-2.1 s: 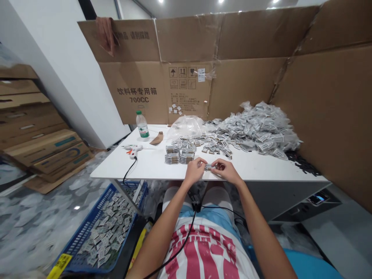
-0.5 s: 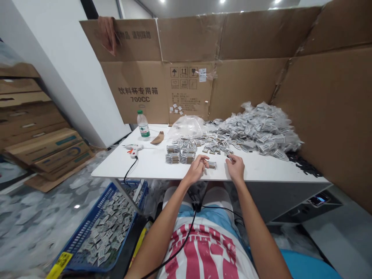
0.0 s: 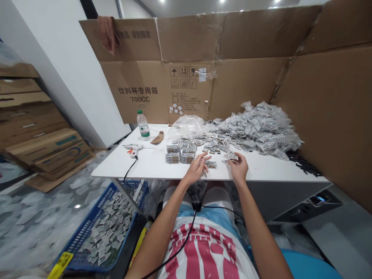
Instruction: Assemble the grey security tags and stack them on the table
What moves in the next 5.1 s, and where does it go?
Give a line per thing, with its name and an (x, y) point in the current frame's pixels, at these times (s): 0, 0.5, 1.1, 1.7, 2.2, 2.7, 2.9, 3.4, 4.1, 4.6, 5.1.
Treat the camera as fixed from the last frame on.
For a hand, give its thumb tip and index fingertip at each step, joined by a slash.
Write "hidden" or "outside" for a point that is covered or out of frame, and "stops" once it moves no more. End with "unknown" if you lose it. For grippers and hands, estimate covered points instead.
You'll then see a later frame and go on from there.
grey security tag: (231, 157) (227, 156) (225, 155) (224, 155) (223, 154) (223, 154) (223, 154) (223, 154) (217, 158) (210, 162) (209, 163)
left hand: (206, 160)/(208, 154) (207, 160)/(210, 160) (207, 159)/(208, 162) (206, 160)/(206, 162) (211, 164)/(209, 164) (208, 161)/(211, 165) (208, 161)/(212, 163) (211, 163)/(212, 163) (210, 163)/(207, 166) stops
right hand: (228, 159)/(232, 153) (224, 157)/(225, 160) (223, 158)/(224, 162) (222, 159)/(224, 162) (222, 159)/(224, 163) (222, 159)/(224, 163) (222, 159)/(224, 163) (222, 159)/(224, 163) (218, 163)/(220, 166) (213, 170)/(213, 170) (211, 170)/(212, 171)

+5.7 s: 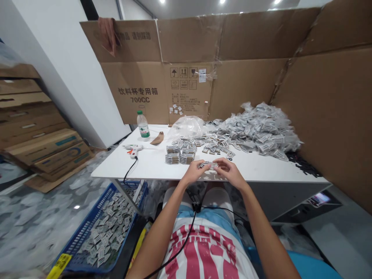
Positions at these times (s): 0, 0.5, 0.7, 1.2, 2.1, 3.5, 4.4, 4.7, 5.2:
grey security tag: hidden hidden hidden hidden hidden (232, 159) (222, 158) (218, 159) (214, 161)
left hand: (212, 165)/(209, 170) (208, 161)/(207, 168) (206, 160)/(204, 169) (204, 159)/(202, 170) (205, 160)/(203, 169) (210, 163)/(211, 164) stops
right hand: (215, 168)/(214, 165) (212, 170)/(212, 167) (215, 165)/(216, 163) (213, 166)/(214, 164) (219, 159)/(219, 157) (236, 153)/(234, 161) (223, 160)/(225, 163) (221, 161)/(222, 162) (218, 163)/(218, 164)

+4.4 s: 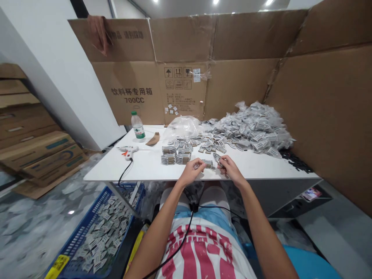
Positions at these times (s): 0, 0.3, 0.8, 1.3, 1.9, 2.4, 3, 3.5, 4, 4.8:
grey security tag: (217, 158) (214, 159) (210, 161) (208, 162) (206, 163) (205, 164) (205, 163) (203, 163) (206, 162) (203, 160)
left hand: (207, 165)/(205, 169) (205, 163)/(204, 166) (206, 164)/(204, 166) (206, 164)/(203, 166) (205, 165)/(203, 166) (206, 165)/(202, 167) (207, 166)/(202, 166) (204, 162)/(199, 167) (198, 158)/(199, 167) (197, 157)/(199, 166)
right hand: (219, 159)/(221, 162) (216, 160)/(217, 162) (214, 163)/(214, 164) (212, 164)/(208, 164) (210, 169)/(203, 164) (209, 169)/(202, 165) (210, 171)/(203, 167) (206, 169)/(205, 167) (213, 163)/(214, 162) (209, 164)/(209, 162)

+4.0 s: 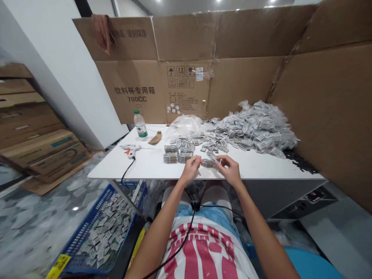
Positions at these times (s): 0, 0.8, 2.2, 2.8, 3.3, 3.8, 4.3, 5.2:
grey security tag: hidden hidden (226, 148) (227, 150) (224, 155) (220, 158) (208, 161) (205, 160)
left hand: (200, 157)/(201, 165) (199, 156)/(201, 165) (202, 161)/(205, 161) (206, 161)/(207, 162) (203, 158)/(201, 163) (208, 164)/(205, 167) (206, 163)/(203, 166) (206, 162)/(201, 166)
right hand: (215, 162)/(216, 161) (211, 162)/(211, 161) (225, 150)/(225, 149) (229, 151)/(232, 149) (227, 159)/(230, 156) (222, 162)/(224, 157) (212, 165)/(214, 161) (206, 166)/(209, 162)

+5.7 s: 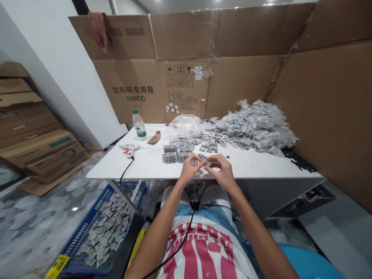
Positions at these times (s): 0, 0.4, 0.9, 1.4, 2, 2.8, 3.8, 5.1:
grey security tag: hidden hidden hidden hidden hidden (219, 147) (225, 154) (207, 159)
right hand: (205, 166)/(207, 161) (208, 167)/(210, 162) (207, 169)/(206, 166) (212, 160)/(212, 158) (210, 161)/(211, 159) (215, 151)/(215, 149) (225, 155)/(229, 153) (209, 165)/(211, 160)

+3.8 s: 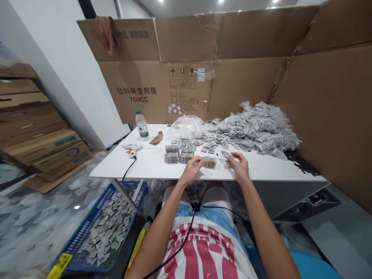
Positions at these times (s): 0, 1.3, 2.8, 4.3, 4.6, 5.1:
grey security tag: (227, 155) (209, 160) (203, 160) (208, 158) stops
right hand: (227, 156)/(231, 155) (210, 167)/(212, 161) (203, 170)/(210, 166) (213, 161)/(213, 159) stops

